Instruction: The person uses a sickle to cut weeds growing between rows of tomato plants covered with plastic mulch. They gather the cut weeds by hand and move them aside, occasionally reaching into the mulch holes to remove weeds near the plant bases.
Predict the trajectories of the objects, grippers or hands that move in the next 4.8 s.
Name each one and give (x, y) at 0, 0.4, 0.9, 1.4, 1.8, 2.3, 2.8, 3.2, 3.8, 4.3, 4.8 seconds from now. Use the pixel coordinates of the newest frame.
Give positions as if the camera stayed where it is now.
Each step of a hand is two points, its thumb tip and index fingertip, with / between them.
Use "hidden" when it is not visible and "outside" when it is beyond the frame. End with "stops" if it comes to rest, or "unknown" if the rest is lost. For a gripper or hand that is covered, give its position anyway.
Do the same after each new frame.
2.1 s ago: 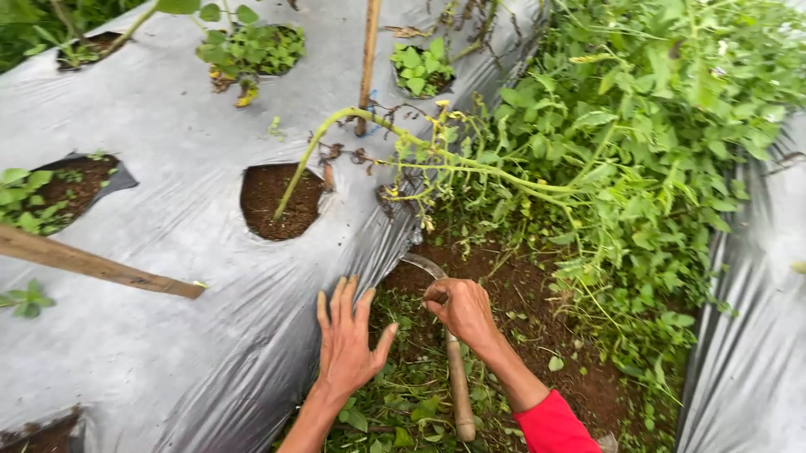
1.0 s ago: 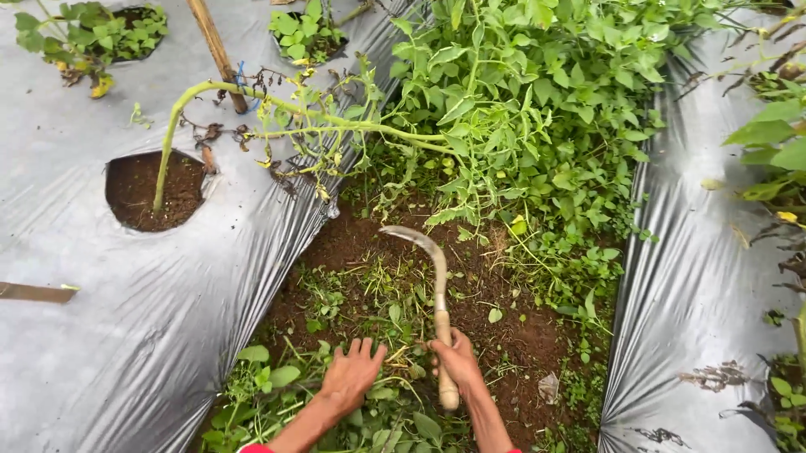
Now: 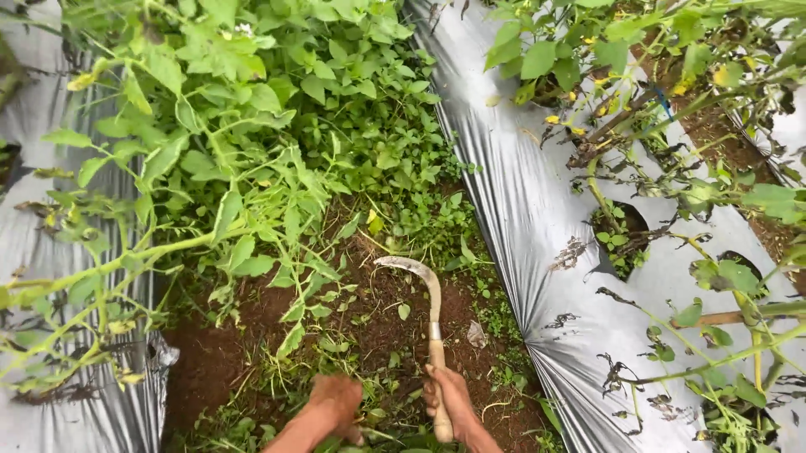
sickle with wooden handle: (435, 331) (465, 336) (443, 334) (468, 314) (468, 305) (436, 304) (404, 318) (409, 300) (453, 305) (480, 318) (463, 306)
left hand: (359, 443)/(339, 408) (364, 434)/(355, 390) (377, 400)/(347, 378) (368, 407)/(344, 383) (368, 410)/(349, 391) (371, 407)/(346, 376) (371, 407)/(347, 376) (372, 405)/(353, 388) stops
right hand: (430, 368)/(425, 371) (434, 371)/(439, 375) (417, 373)/(419, 376) (432, 342)/(433, 343) (432, 333)/(433, 334) (415, 343)/(417, 345) (408, 369)/(404, 369) (404, 347)/(404, 346) (434, 345)/(435, 343) (453, 356)/(454, 354) (436, 344)/(438, 344)

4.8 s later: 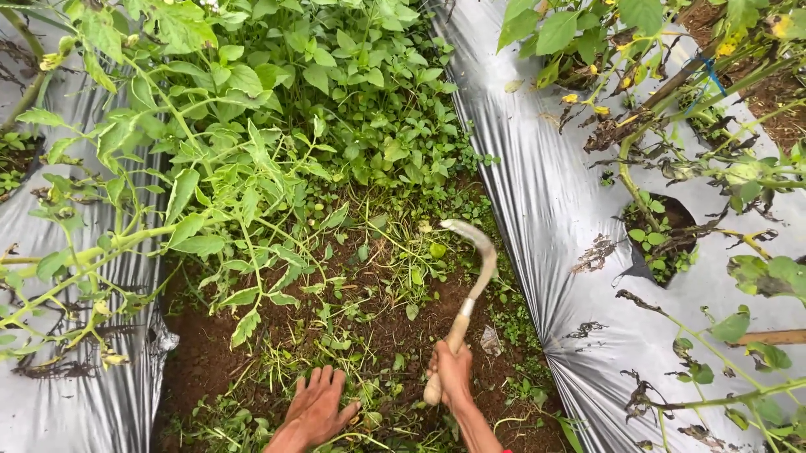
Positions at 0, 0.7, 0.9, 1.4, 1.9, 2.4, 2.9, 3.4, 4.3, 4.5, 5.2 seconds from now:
sickle with wooden handle: (467, 307) (462, 315) (400, 340) (411, 344) (416, 354) (479, 336) (466, 353) (484, 350) (471, 327) (479, 309) (474, 301)
right hand: (437, 346)/(438, 346) (435, 353)/(435, 353) (402, 396)/(401, 391) (405, 397)/(402, 391) (406, 404)/(407, 398) (450, 378)/(451, 375) (442, 397)/(441, 398) (452, 388)/(453, 388) (447, 370)/(448, 369) (453, 347)/(454, 347) (450, 342)/(452, 341)

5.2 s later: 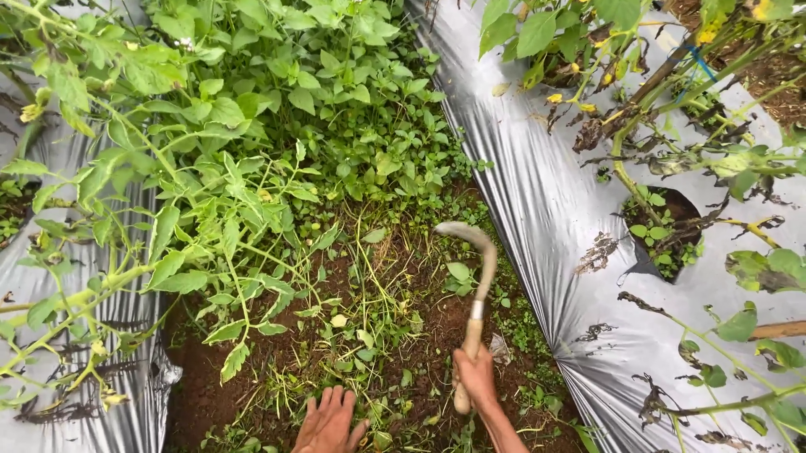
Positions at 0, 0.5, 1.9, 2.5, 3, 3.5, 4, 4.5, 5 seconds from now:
sickle with wooden handle: (477, 310) (465, 351) (468, 319) (496, 308) (474, 347) (483, 324) (454, 339) (466, 325) (436, 360)
left hand: (371, 423)/(352, 403) (382, 423)/(372, 386) stops
right hand: (456, 354)/(457, 353) (449, 400)/(449, 399) (452, 366)/(454, 361) (470, 348)/(472, 348) (452, 391)/(457, 385) (455, 364)/(457, 364) (437, 388)/(438, 384) (442, 370)/(444, 369) (427, 410)/(429, 413)

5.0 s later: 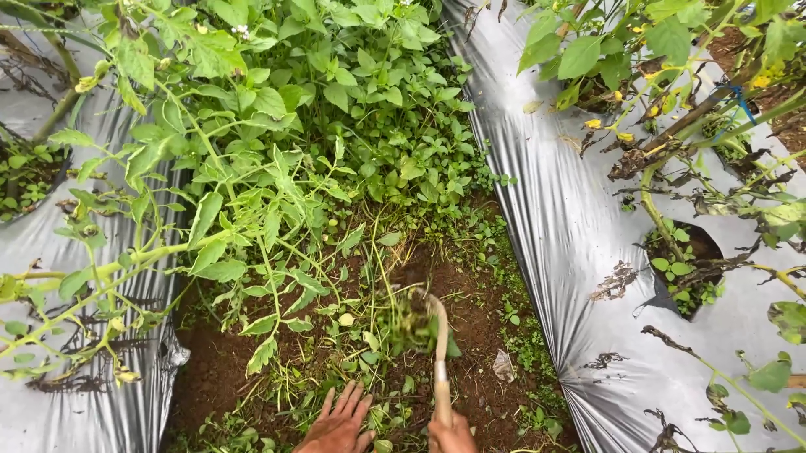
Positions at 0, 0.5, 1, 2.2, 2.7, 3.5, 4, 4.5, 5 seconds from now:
sickle with wooden handle: (441, 371) (436, 382) (415, 391) (465, 331) (473, 313) (484, 326) (482, 301) (465, 347) (461, 318)
left hand: (379, 431)/(373, 396) (377, 430)/(372, 396) (375, 431)/(363, 371) (373, 433)/(361, 393) stops
right hand: (428, 421)/(430, 423) (423, 440)/(430, 436) (410, 450)/(410, 440) (438, 375)/(442, 372) (447, 354)/(449, 353) (462, 372)/(465, 370) (458, 342)/(459, 341) (447, 393)/(447, 394) (434, 360)/(437, 360)

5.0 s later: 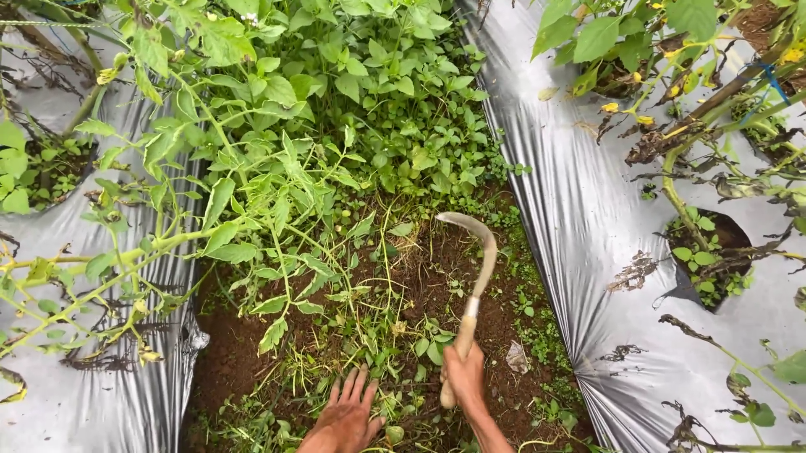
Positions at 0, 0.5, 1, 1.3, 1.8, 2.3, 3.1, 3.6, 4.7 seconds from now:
sickle with wooden handle: (472, 307) (451, 301) (447, 262) (452, 337) (451, 302) (455, 273) (447, 359) (449, 360) (481, 309)
pile of cut green weeds: (369, 390) (369, 390) (369, 390) (369, 390) (369, 390) (369, 390) (369, 390) (369, 390) (381, 379)
left hand: (389, 417)/(378, 379) (387, 416)/(377, 377) (386, 416)/(378, 378) (389, 415)/(379, 377) (388, 415)/(378, 377) (388, 413)/(380, 377) (391, 413)/(379, 374) (388, 411)/(376, 373) (350, 345)/(395, 308)
right hand: (446, 349)/(449, 348) (440, 348)/(441, 344) (441, 308)/(446, 297) (440, 386)/(451, 365) (438, 346)/(441, 337) (441, 318)/(446, 313) (432, 408)/(429, 408) (435, 412)/(436, 416) (460, 353)/(461, 349)

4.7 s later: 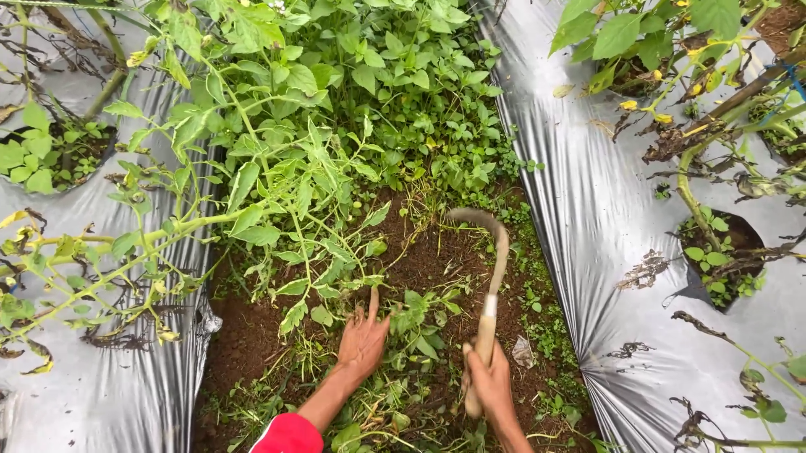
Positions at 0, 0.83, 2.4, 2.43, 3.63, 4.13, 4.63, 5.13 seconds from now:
sickle with wooden handle: (490, 306) (432, 343) (414, 315) (421, 328) (416, 371) (422, 363) (518, 341) (489, 360)
pile of cut green weeds: (388, 371) (381, 393) (359, 408) (359, 408) (358, 405) (357, 409) (367, 401) (375, 403)
left hand: (358, 337)/(404, 302) (355, 351)/(336, 337) (308, 392)/(335, 365) (308, 390)/(333, 366) (338, 355)/(328, 341) (329, 349)/(323, 339) (321, 380)/(330, 357) (382, 395)/(388, 354)
right hand: (467, 348)/(468, 345) (430, 396)/(431, 393) (419, 364)/(419, 359) (424, 375)/(423, 363) (434, 428)/(433, 415) (429, 422)/(426, 417) (481, 381)/(482, 386) (473, 411)/(471, 414)

